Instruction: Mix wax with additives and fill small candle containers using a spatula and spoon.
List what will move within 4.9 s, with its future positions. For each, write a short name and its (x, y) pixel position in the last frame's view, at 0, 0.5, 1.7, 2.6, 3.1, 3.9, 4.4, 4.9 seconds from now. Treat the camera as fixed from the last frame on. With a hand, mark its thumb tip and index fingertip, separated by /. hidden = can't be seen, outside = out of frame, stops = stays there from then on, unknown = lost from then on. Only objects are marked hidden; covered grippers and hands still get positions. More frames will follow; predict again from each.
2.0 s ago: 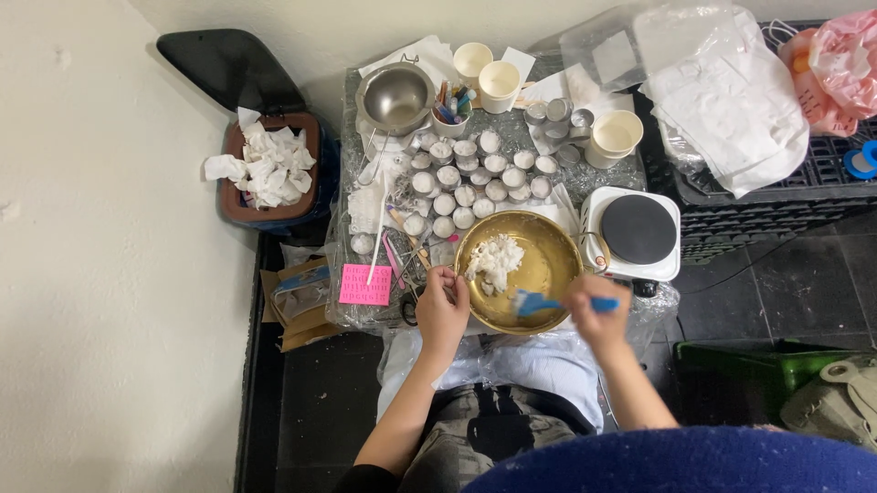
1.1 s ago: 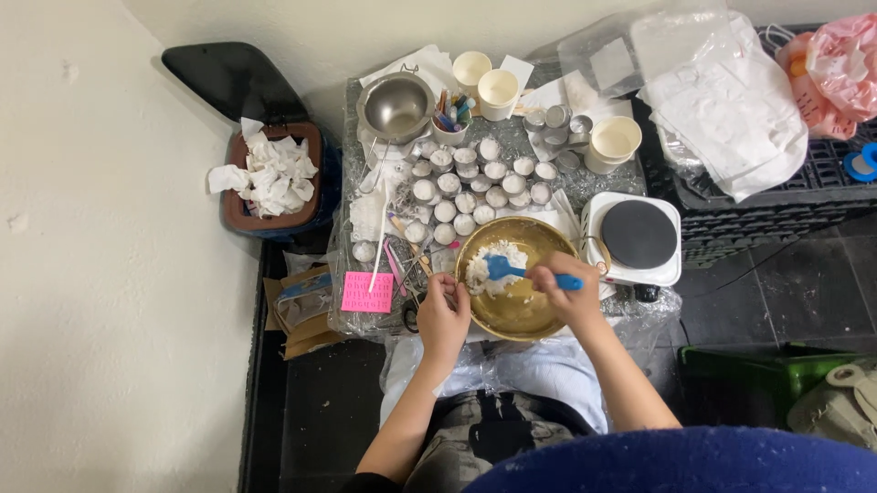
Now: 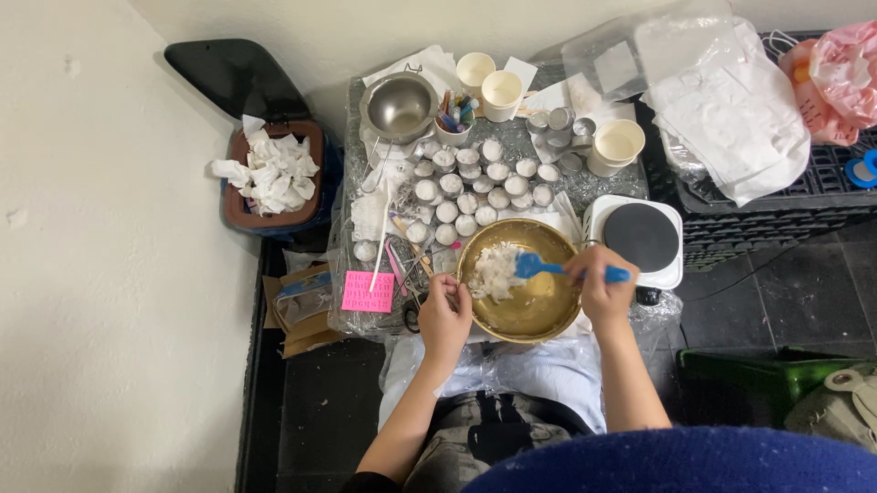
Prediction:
blue silicone spatula: (570, 270) (572, 274) (549, 285) (564, 287) (547, 265) (561, 311) (523, 328) (506, 310)
left hand: (463, 286)/(453, 282) (461, 286)/(451, 282) (452, 283)/(440, 280) (452, 284)/(440, 281) (451, 284)/(439, 281) (454, 284)/(441, 280) (452, 284)/(441, 281) (445, 287)/(440, 281)
right hand: (596, 251)/(578, 273) (607, 255)/(584, 274) (565, 279)/(556, 292) (586, 272)/(570, 289) (559, 255)/(551, 265) (569, 300)/(563, 306) (517, 341)/(524, 331) (513, 320)/(509, 319)

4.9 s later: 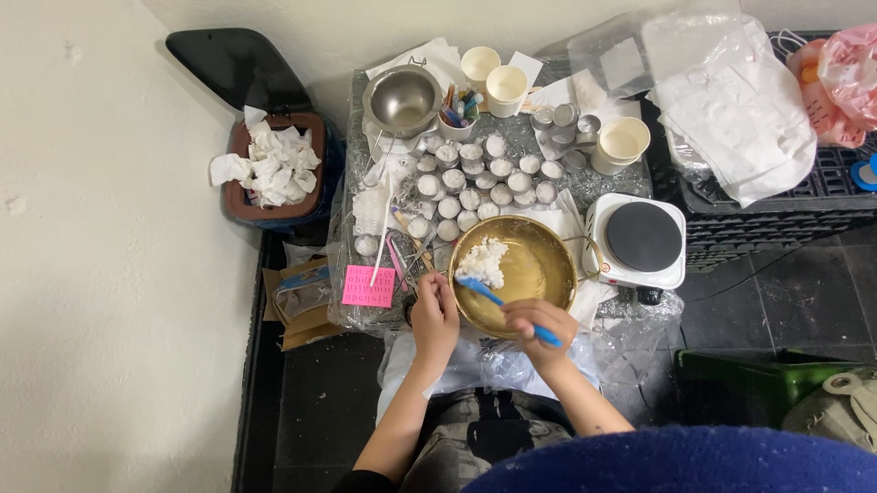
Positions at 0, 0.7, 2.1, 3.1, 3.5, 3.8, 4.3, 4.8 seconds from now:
blue silicone spatula: (507, 308) (520, 297) (571, 297) (563, 280) (583, 283) (613, 290) (610, 309) (589, 317)
small metal tealight cup: hidden hidden (546, 168) (457, 271) (451, 278) (482, 267) (513, 264) (508, 263)
left hand: (446, 285)/(441, 279) (450, 286)/(441, 276) (552, 179)/(540, 173) (470, 281)/(451, 258) (463, 286)/(443, 261) (488, 278)/(470, 250) (521, 283)/(497, 247) (515, 275)/(501, 254)
right hand: (513, 319)/(509, 317) (522, 305)/(522, 308) (592, 297)/(594, 283) (594, 284)/(597, 278) (622, 293)/(620, 284) (656, 310)/(659, 299) (651, 335)/(657, 326) (627, 349)/(630, 340)

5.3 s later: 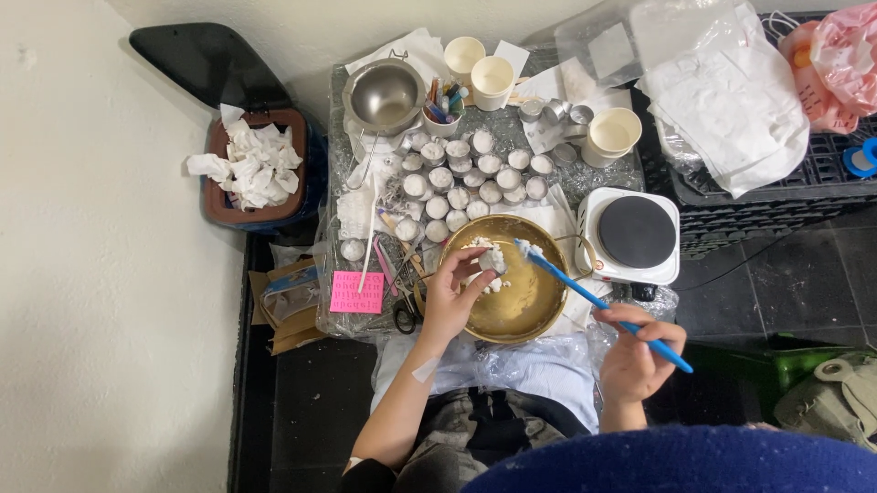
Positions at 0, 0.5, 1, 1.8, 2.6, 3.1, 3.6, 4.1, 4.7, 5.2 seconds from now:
blue silicone spatula: (600, 305) (562, 322) (609, 313) (607, 300) (594, 319) (594, 323) (602, 314) (607, 282) (588, 275) (629, 265)
small metal tealight cup: (491, 262) (488, 261) (489, 265) (487, 267) (491, 276) (489, 274) (492, 278) (493, 279) (492, 280) (476, 267)
left hand: (493, 277)/(484, 252) (488, 274)/(481, 253) (488, 279)/(478, 251) (493, 283)/(479, 261) (486, 291)/(483, 257) (485, 286)/(486, 257) (493, 292)/(491, 259) (493, 294)/(493, 261) (494, 300)/(494, 273) (465, 280)/(467, 250)
right hand: (643, 337)/(645, 329) (599, 365)/(598, 353) (666, 355)/(659, 342) (681, 318)/(658, 317) (644, 354)/(635, 339) (630, 360)/(624, 338) (638, 336)/(628, 324) (674, 269)/(653, 263) (655, 250)/(633, 252) (714, 292)/(690, 286)

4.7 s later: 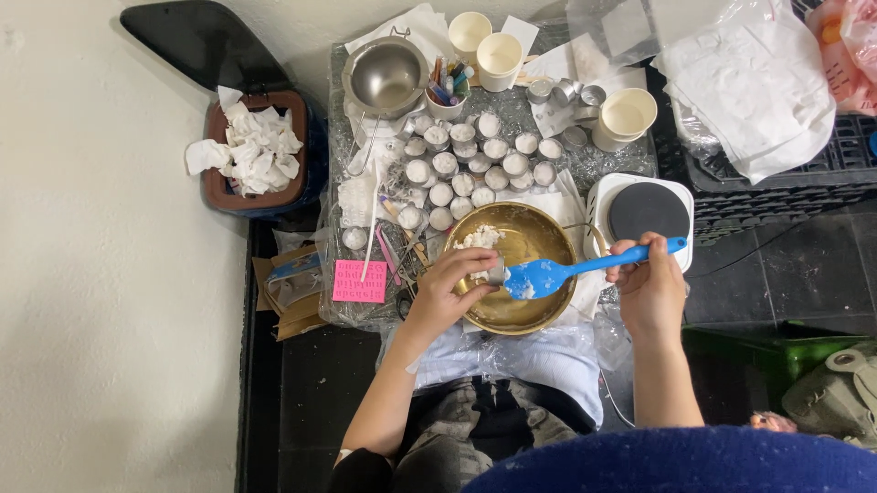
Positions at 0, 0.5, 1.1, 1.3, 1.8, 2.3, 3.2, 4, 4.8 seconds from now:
blue silicone spatula: (593, 264) (636, 255) (576, 317) (575, 324) (598, 323) (580, 331) (615, 308) (569, 271) (570, 277)
small metal tealight cup: (493, 271) (477, 257) (480, 262) (479, 263) (483, 265) (486, 264) (474, 256) (388, 237) (393, 235)
left hand: (496, 291)/(495, 264) (466, 271)/(469, 239) (485, 283)/(486, 245) (484, 283)/(484, 245) (491, 287)/(481, 245) (498, 276)/(467, 256) (486, 272)/(463, 247) (401, 241)/(379, 221) (405, 238)/(381, 232)
right hand: (664, 239)/(642, 241) (726, 285)/(701, 278) (630, 375)/(616, 364) (620, 380)/(612, 372) (659, 376)/(638, 364) (638, 388)/(607, 364) (681, 368)/(640, 348) (608, 292)/(633, 287) (514, 293)/(519, 277)

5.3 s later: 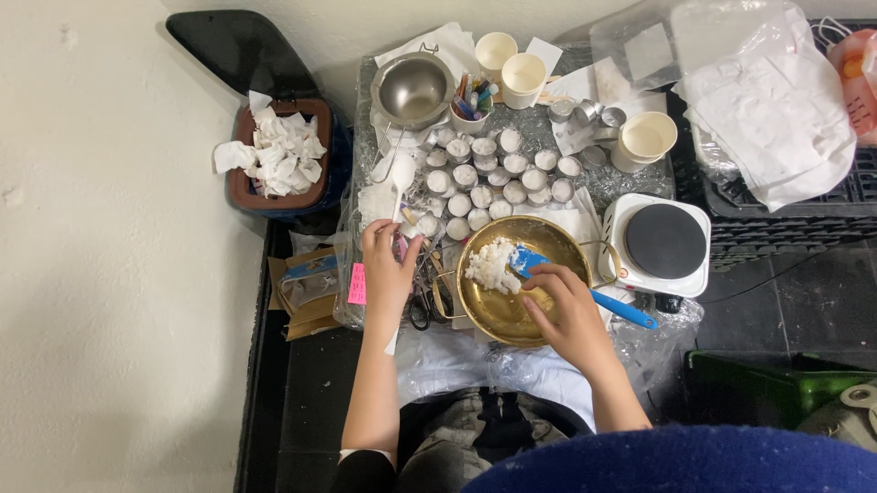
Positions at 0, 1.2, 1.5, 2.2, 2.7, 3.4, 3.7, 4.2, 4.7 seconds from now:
small metal tealight cup: (408, 233) (486, 263) (492, 268) (496, 278) stops
white plastic spoon: (397, 208) (571, 292) (568, 301) (575, 307) (578, 306) (577, 307) (584, 308) stops
left hand: (420, 236)/(396, 224) (497, 282)/(481, 244) (503, 283)/(485, 255) (500, 296)/(492, 258) (495, 300)/(505, 266) (484, 274)/(505, 268) stops
right hand: (526, 301)/(529, 287) (561, 300)/(549, 272) (551, 305)/(536, 277) (550, 317)/(528, 287) (559, 317)/(529, 292) (551, 315)/(530, 295) (564, 319)/(535, 300) (567, 314)/(540, 298) (560, 309)/(543, 289)

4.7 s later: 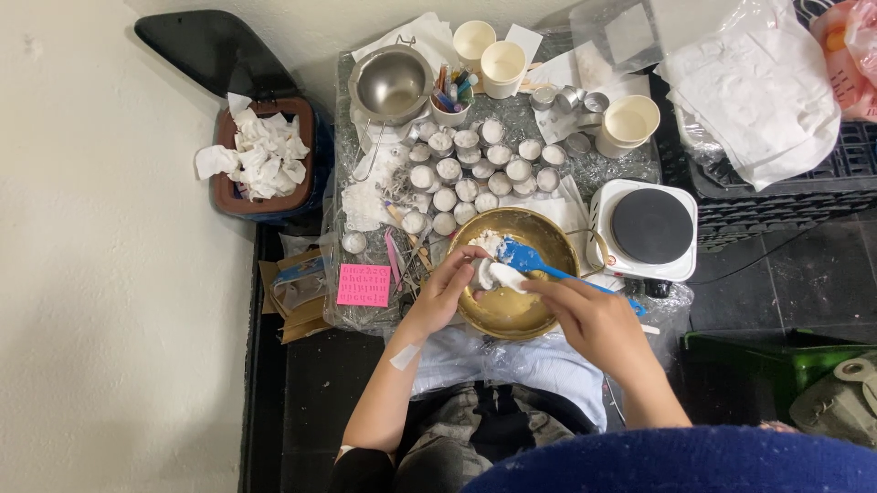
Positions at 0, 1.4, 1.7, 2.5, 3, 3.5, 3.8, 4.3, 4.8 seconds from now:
white plastic spoon: (569, 299) (591, 285) (592, 291) (585, 299) (587, 281) (594, 279) (589, 275) (583, 281) (584, 283)
left hand: (470, 264)/(489, 261) (492, 290)/(484, 251) (492, 288)/(486, 252) (491, 285)/(496, 263) (489, 291)/(485, 250) (473, 281)/(484, 255) (466, 271)/(495, 257) stops
right hand: (547, 301)/(529, 281) (572, 279)/(557, 263) (572, 290)/(551, 275) (562, 298)/(554, 281) (562, 279)/(557, 263) (571, 277)/(565, 266) (569, 276)/(565, 258) (560, 280)/(553, 267) (564, 286)/(559, 271)

